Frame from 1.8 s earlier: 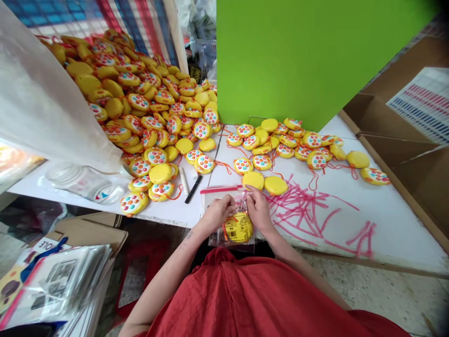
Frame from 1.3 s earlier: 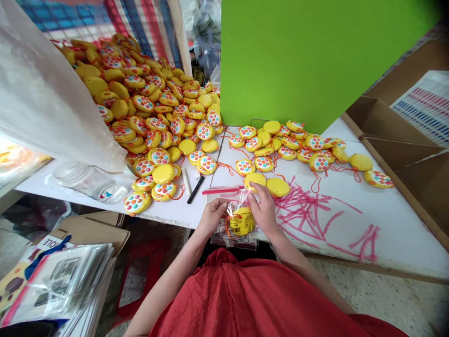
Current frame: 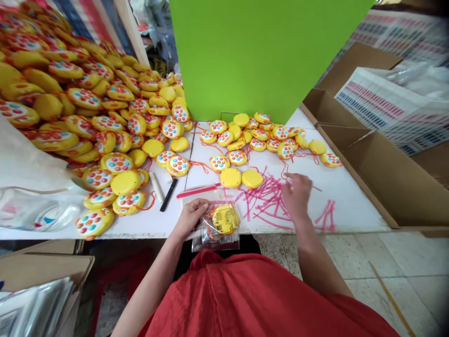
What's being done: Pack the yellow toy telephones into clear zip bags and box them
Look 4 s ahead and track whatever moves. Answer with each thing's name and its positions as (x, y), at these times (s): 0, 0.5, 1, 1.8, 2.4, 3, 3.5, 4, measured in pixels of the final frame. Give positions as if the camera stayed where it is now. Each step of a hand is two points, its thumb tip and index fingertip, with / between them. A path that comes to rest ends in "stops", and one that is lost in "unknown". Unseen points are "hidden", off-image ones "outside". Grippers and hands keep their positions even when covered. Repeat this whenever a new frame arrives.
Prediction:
yellow toy telephone: (231, 178) (231, 178) (231, 178) (228, 178) (253, 192) (243, 193) (219, 200) (217, 209)
left hand: (210, 204)/(211, 204) (207, 205)/(209, 198) (206, 204)/(202, 214) (217, 209)/(212, 207) (217, 207)/(216, 206) (220, 208)/(217, 205) (221, 211)/(219, 210) (218, 206)/(217, 206)
right hand: (286, 184)/(282, 175) (236, 198)/(232, 194) (236, 199)/(236, 196) (226, 183)/(232, 167) (254, 194)/(248, 184) (247, 197)/(245, 181) (217, 195)/(213, 189) (230, 199)/(226, 192)

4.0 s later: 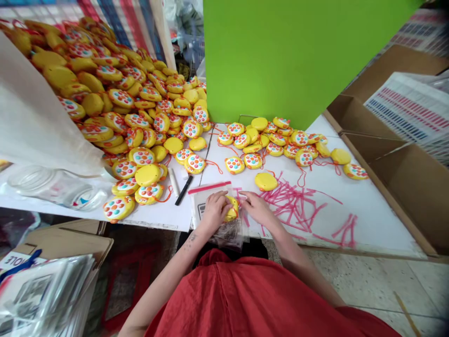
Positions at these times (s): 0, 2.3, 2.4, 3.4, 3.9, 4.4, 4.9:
yellow toy telephone: (229, 208) (229, 222) (224, 219) (227, 216) (227, 215) (233, 209) (394, 185)
clear zip bag: (221, 217) (226, 224) (222, 219) (224, 218) (225, 221) (226, 218) (395, 186)
left hand: (231, 205)/(229, 205) (217, 207)/(217, 208) (214, 205)/(213, 206) (213, 202)/(216, 197) (209, 205)/(209, 206) unknown

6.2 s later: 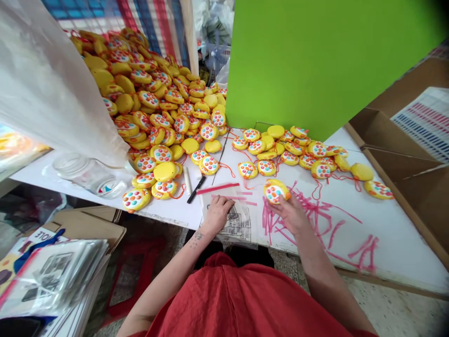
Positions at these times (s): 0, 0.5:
yellow toy telephone: (276, 192) (251, 200)
left hand: (227, 207)/(234, 203) (232, 207)/(226, 186)
right hand: (277, 196)/(278, 192) (258, 200)/(252, 197)

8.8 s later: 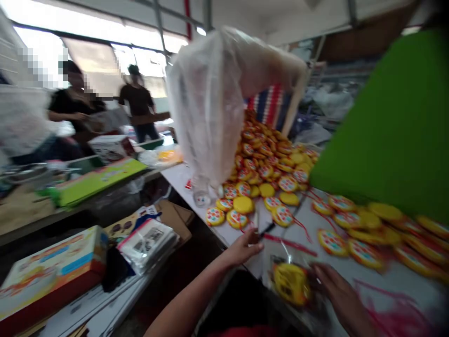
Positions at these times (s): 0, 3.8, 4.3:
left hand: (263, 247)/(260, 230) (109, 156)/(109, 150) (117, 149)/(113, 143)

